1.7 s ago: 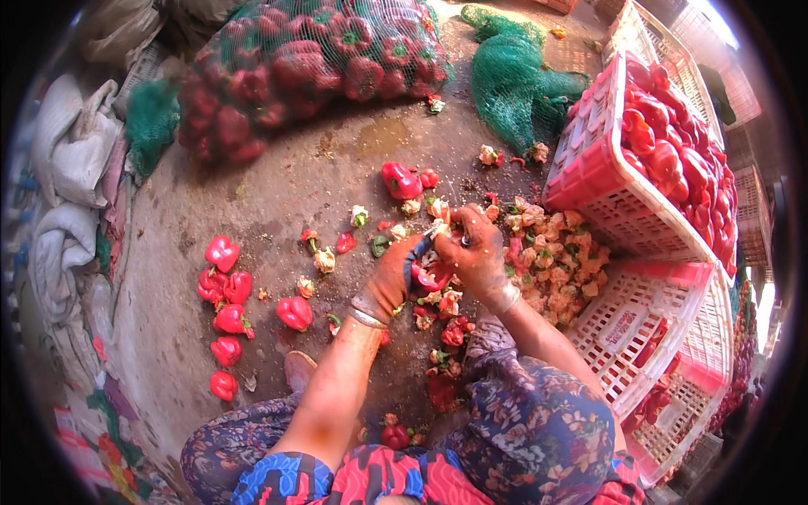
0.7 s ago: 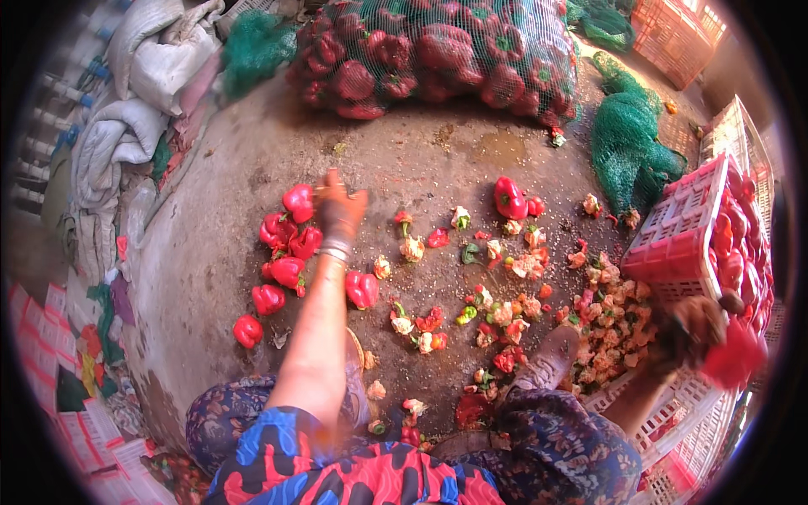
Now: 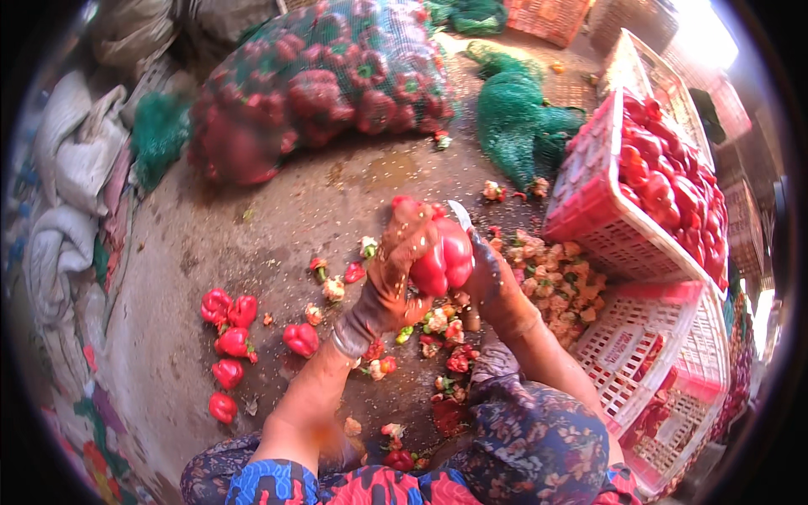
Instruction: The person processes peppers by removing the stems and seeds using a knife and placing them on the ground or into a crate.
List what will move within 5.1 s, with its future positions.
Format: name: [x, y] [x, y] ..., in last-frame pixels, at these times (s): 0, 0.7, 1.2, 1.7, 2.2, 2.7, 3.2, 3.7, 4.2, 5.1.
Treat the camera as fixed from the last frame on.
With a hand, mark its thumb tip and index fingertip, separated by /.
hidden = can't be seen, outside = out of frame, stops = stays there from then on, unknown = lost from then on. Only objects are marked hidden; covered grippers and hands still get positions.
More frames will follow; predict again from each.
curved knife: [462, 218] [470, 247] [465, 242] [461, 237] [486, 229] [469, 243] [452, 255] [491, 222] [422, 272] hidden
red bell pepper: [441, 256] [438, 239] [428, 237] [436, 279] [443, 267] [418, 261] [433, 276] [442, 285] [419, 300] hidden
left hand: [436, 282]/[425, 228] [458, 264]/[411, 205] [396, 235]/[396, 206] [415, 256]/[423, 241] [413, 245]/[426, 235] [395, 242]/[412, 230] [431, 269]/[439, 262] [425, 261]/[442, 260] [402, 263]/[418, 264] [218, 290]/[199, 297]
right hand: [473, 239]/[448, 239] [471, 269]/[462, 277] [446, 275]/[450, 272] [450, 290]/[443, 250] [454, 278]/[456, 255] [496, 266]/[506, 218] [438, 278]/[445, 256] [464, 243]/[466, 244] [430, 287]/[445, 273] [634, 230]/[611, 208]

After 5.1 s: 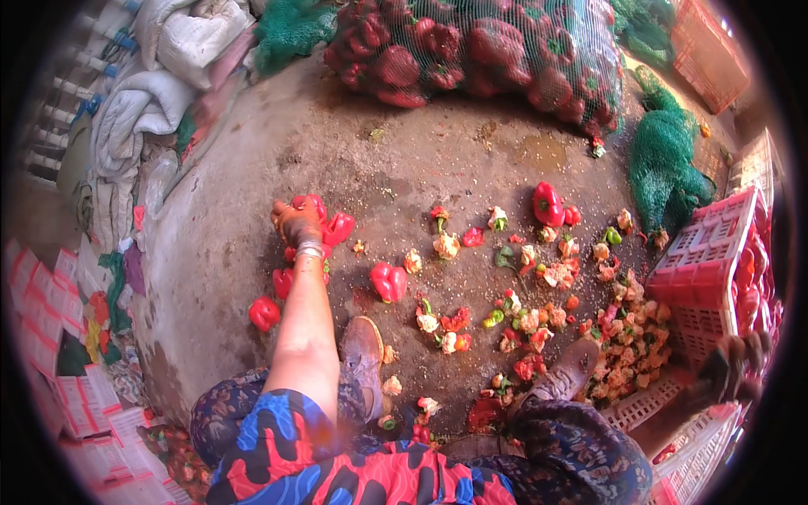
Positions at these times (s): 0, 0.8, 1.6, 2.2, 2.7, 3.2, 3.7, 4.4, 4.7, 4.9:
curved knife: hidden [565, 230] [553, 275] [580, 257] [624, 262] [605, 276] [612, 278] [620, 282] [571, 248] [582, 252]
red bell pepper: [308, 210] [566, 244] [531, 270] [614, 299] [637, 301] [617, 292] [605, 298] [590, 268] [611, 293] [597, 291]
left hand: [304, 200]/[279, 200] [503, 255]/[499, 193] [491, 267]/[495, 249] [556, 282]/[556, 248] [526, 224]/[550, 219] [549, 277]/[553, 268] [551, 291]/[550, 260] [533, 252]/[525, 221] [553, 278]/[553, 245] [541, 276]/[538, 243]
right hand: [726, 322]/[720, 292] [558, 263]/[542, 267] [537, 293]/[535, 288] [545, 296]/[561, 248] [601, 289]/[595, 252] [587, 291]/[594, 260] [578, 285]/[581, 281] [596, 284]/[600, 283] [574, 278]/[589, 265] [604, 271]/[601, 268]

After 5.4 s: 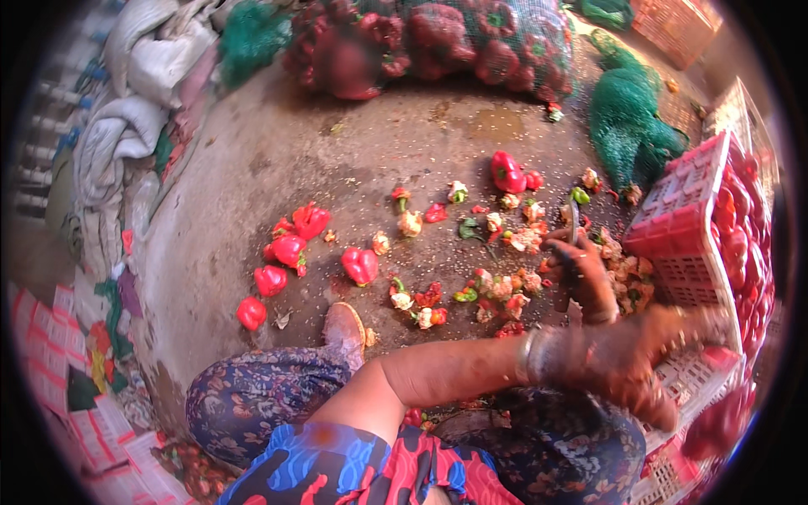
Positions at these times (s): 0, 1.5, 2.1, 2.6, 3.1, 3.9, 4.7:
curved knife: [573, 222] [547, 220] [550, 215] [568, 201] [570, 201] [536, 191] [526, 229]
red bell pepper: [288, 250] [547, 218] [537, 247] [539, 222] [533, 227] [489, 244] hidden
left hand: [656, 333]/[679, 259] [530, 233]/[517, 186] [505, 219]/[514, 211] [544, 222]/[533, 192] [547, 221]/[545, 211] [526, 201]/[518, 194] [688, 330]/[700, 241]
right hand: [556, 238]/[551, 234] [538, 250]/[534, 247] [538, 242]/[524, 209] [554, 234]/[547, 217] [563, 233]/[556, 215] [540, 213]/[536, 202] [527, 252]/[525, 237]

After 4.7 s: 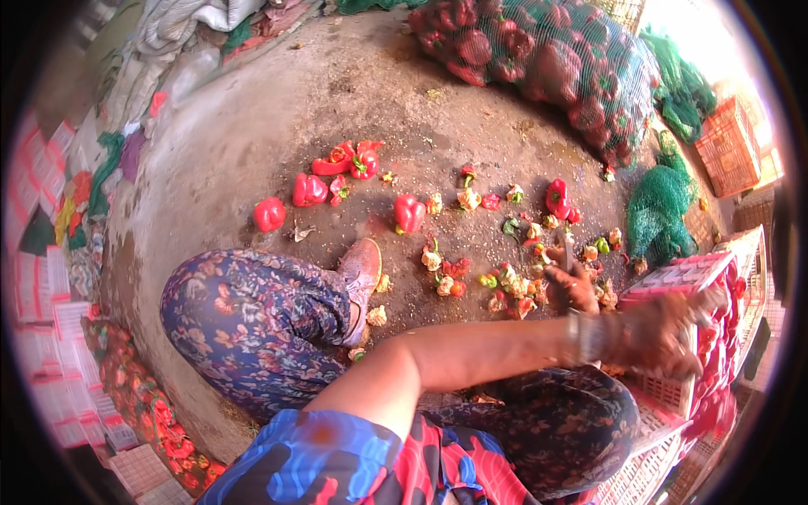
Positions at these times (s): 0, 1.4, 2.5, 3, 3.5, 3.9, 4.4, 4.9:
curved knife: [567, 250] [582, 230] [582, 235] [568, 242] [555, 249] [531, 247] [587, 238] [573, 237]
red bell pepper: [408, 213] [545, 239] [537, 240] [722, 372] hidden hidden hidden hidden
red bell pepper: [364, 164] [364, 164] [364, 164] [364, 164] [439, 165] [535, 225] [551, 222] [558, 247]
left hand: [693, 334]/[713, 275] [548, 244]/[542, 228] [537, 218]/[547, 220] [428, 164]/[414, 148] [438, 186]/[426, 157] [515, 240]/[525, 211] [524, 235]/[537, 202] [537, 247]/[550, 224]
right hand: [561, 268]/[561, 257] [562, 249]/[555, 247] [564, 253]/[556, 247] [712, 365]/[710, 358] [548, 257]/[545, 254] [533, 258]/[533, 252] [559, 256]/[565, 237] [554, 255]/[550, 255]

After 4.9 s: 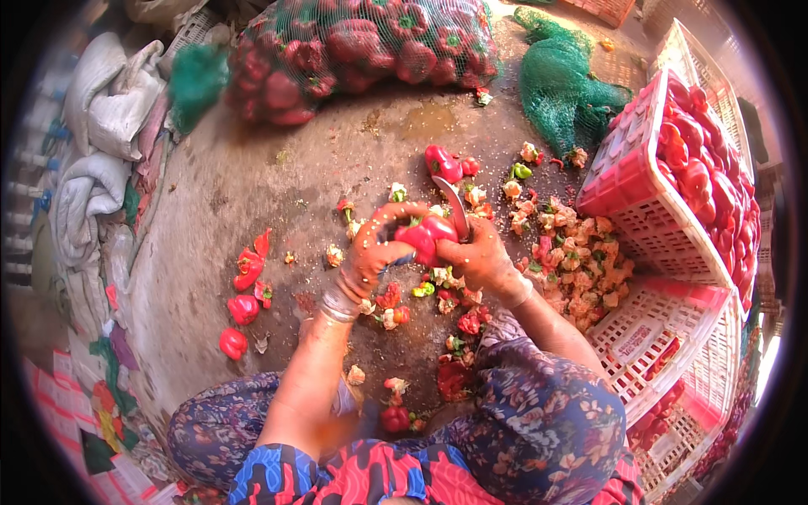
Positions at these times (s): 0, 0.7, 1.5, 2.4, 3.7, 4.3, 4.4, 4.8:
curved knife: [453, 206] [484, 191] [419, 230] [505, 194] [427, 250] [466, 218] [473, 212] [503, 186]
red bell pepper: [427, 240] [435, 227] [422, 262] [404, 256] [411, 252] [667, 280] [740, 347] hidden
left hand: [417, 247]/[419, 214] [384, 214]/[420, 213] [425, 245]/[431, 225] [405, 252]/[414, 238] [416, 253]/[421, 238] [546, 237]/[558, 189] [537, 201]/[557, 165] [462, 221]/[456, 195]
right hand: [443, 241]/[444, 239] [473, 221]/[454, 223] [435, 254]/[429, 213] [487, 217]/[495, 220] [449, 252]/[454, 228] [456, 248]/[459, 217] [481, 244]/[481, 216] [479, 230]/[479, 218]

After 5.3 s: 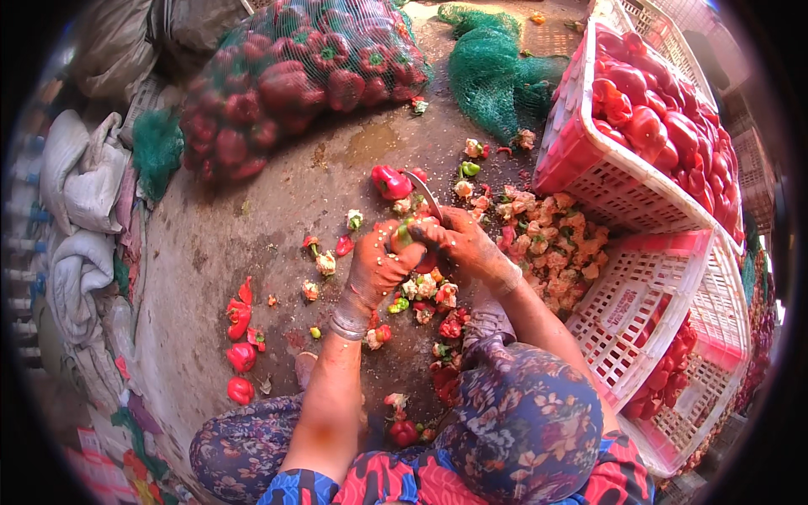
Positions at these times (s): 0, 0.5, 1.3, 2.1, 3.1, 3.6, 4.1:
curved knife: [427, 197] [426, 199] hidden [641, 46] [404, 242] [387, 196] [386, 226]
red bell pepper: [241, 357] [241, 357] [241, 357] [241, 357] [241, 360] [331, 258] [331, 236]
left hand: [421, 240]/[416, 237] [373, 232]/[378, 230] [367, 240]/[388, 229] [345, 245]/[364, 238] [250, 344]/[239, 351] [310, 245]/[349, 230] [344, 247]/[345, 237]
right hand: [419, 224]/[416, 229] [406, 230]/[404, 233] [519, 171]/[506, 172] [624, 46]/[585, 27] [408, 269]/[412, 271] [378, 227]/[373, 220] [398, 249]/[398, 239]

